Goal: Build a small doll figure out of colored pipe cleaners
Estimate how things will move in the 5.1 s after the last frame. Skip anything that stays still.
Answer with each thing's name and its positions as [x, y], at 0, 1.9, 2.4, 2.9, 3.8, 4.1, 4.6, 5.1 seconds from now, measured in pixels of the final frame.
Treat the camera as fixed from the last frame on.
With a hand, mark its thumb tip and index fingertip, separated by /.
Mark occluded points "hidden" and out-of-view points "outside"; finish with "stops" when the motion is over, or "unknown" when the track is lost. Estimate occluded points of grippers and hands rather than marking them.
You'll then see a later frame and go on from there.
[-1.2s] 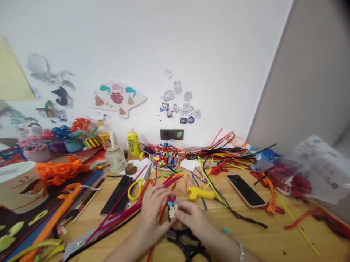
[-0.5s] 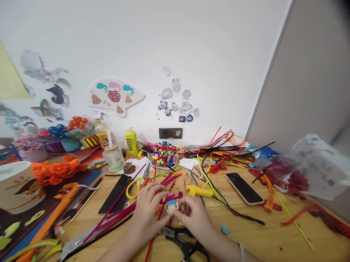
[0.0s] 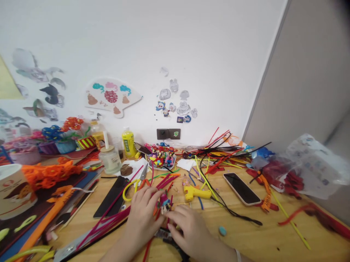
small pipe cleaner doll: [165, 203] [159, 198] stops
long black pipe cleaner: hidden [224, 149] [225, 149] [221, 135] [204, 169] [208, 175] [211, 161] [209, 154]
right hand: [171, 225]/[162, 219] [209, 155]/[208, 152] [207, 147]/[207, 144] [208, 132]/[212, 135] [182, 161]/[182, 167] [185, 159]/[185, 166] [207, 138]/[204, 142] [225, 136]/[225, 140]

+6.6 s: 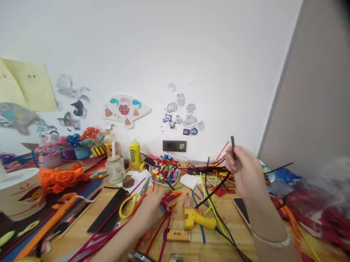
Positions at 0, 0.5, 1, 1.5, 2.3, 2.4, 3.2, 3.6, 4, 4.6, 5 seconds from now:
small pipe cleaner doll: hidden [166, 175] [170, 180] [168, 182] [170, 180] [171, 180] [169, 173] [169, 174] [171, 179] stops
long black pipe cleaner: [220, 185] [194, 174] [184, 178] [179, 184] [181, 183] [181, 182] [235, 157] [239, 177] [239, 182] [217, 145] [178, 136]
right hand: [233, 148]/[227, 152] [187, 174]/[185, 178] [182, 179]/[179, 181] [178, 184]/[178, 185] [179, 183]/[178, 182] [179, 183]/[178, 181] [180, 180]/[178, 175] [179, 178]/[176, 181] [177, 180]/[176, 182] [181, 178]/[183, 179] [178, 182]/[174, 174]

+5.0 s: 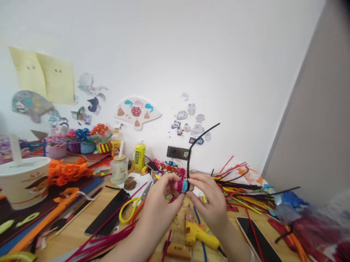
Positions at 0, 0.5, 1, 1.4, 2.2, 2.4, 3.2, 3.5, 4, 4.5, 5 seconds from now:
long black pipe cleaner: [193, 144] [191, 144] [208, 137] [201, 138] [177, 146] [183, 146] [181, 152] [182, 146] [192, 150] [188, 146] [183, 145]
right hand: [190, 190]/[188, 182] [191, 191]/[188, 184] [190, 191]/[189, 185] [194, 191]/[192, 189] [192, 194]/[189, 186] [192, 191]/[190, 184] [191, 190]/[187, 183] [191, 191]/[188, 184] [193, 193]/[188, 184] [194, 192]/[190, 186] [194, 193]/[190, 189]

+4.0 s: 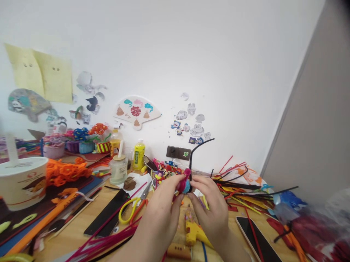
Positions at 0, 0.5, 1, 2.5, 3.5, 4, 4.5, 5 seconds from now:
small pipe cleaner doll: [185, 184] [187, 186] [187, 187] [188, 190] [185, 188] [183, 185] [166, 189] hidden
long black pipe cleaner: [193, 150] [189, 146] [184, 145] [245, 182] [227, 217] [230, 216] [211, 181] [200, 172]
left hand: [175, 194]/[183, 178] [178, 194]/[185, 179] [177, 195]/[187, 182] [175, 196]/[190, 184] [171, 196]/[186, 183] [173, 191]/[184, 179] [168, 189]/[171, 191] [176, 200]/[175, 208]
right hand: [193, 193]/[189, 185] [195, 193]/[191, 186] [195, 194]/[191, 189] [194, 187]/[191, 185] [195, 193]/[188, 189] [194, 189]/[188, 188] [187, 192]/[183, 190] [182, 197]/[179, 200]

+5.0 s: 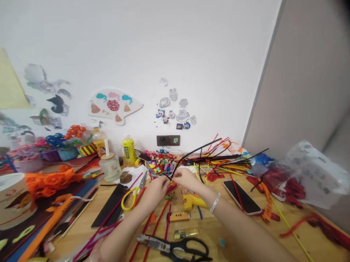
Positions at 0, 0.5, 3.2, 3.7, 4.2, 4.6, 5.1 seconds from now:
long black pipe cleaner: [189, 154] [159, 152] [147, 176] [144, 181] [147, 177] [152, 164] [155, 181]
black scissors: [174, 248] [172, 247] [157, 172] [153, 167] [154, 165] [156, 167] [206, 177]
left hand: [170, 181]/[170, 188] [158, 187]/[156, 195] [147, 159]/[151, 168] [147, 159]/[149, 171] [149, 161]/[156, 169] [152, 161]/[154, 172] [170, 149]/[171, 158]
right hand: [175, 178]/[173, 181] outside/[182, 246] [165, 190]/[154, 178] [163, 181]/[153, 173] [162, 182]/[153, 172] [156, 180]/[158, 181] [200, 184]/[205, 185]

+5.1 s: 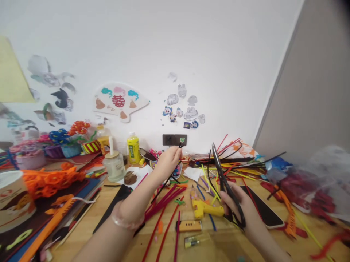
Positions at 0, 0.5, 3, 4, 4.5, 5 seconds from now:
long black pipe cleaner: [164, 185] [234, 201] hidden hidden hidden hidden
black scissors: [224, 183] [250, 188] [234, 206] stops
short black pipe cleaner piece: hidden hidden [191, 238] [190, 234] [200, 203] [202, 201]
left hand: [180, 150]/[181, 160] [232, 193]/[226, 195] unknown
right hand: [218, 191]/[221, 192] [238, 193]/[243, 188] [195, 235]/[195, 244] [197, 228]/[194, 236] [203, 197]/[203, 208] [207, 194]/[204, 204]

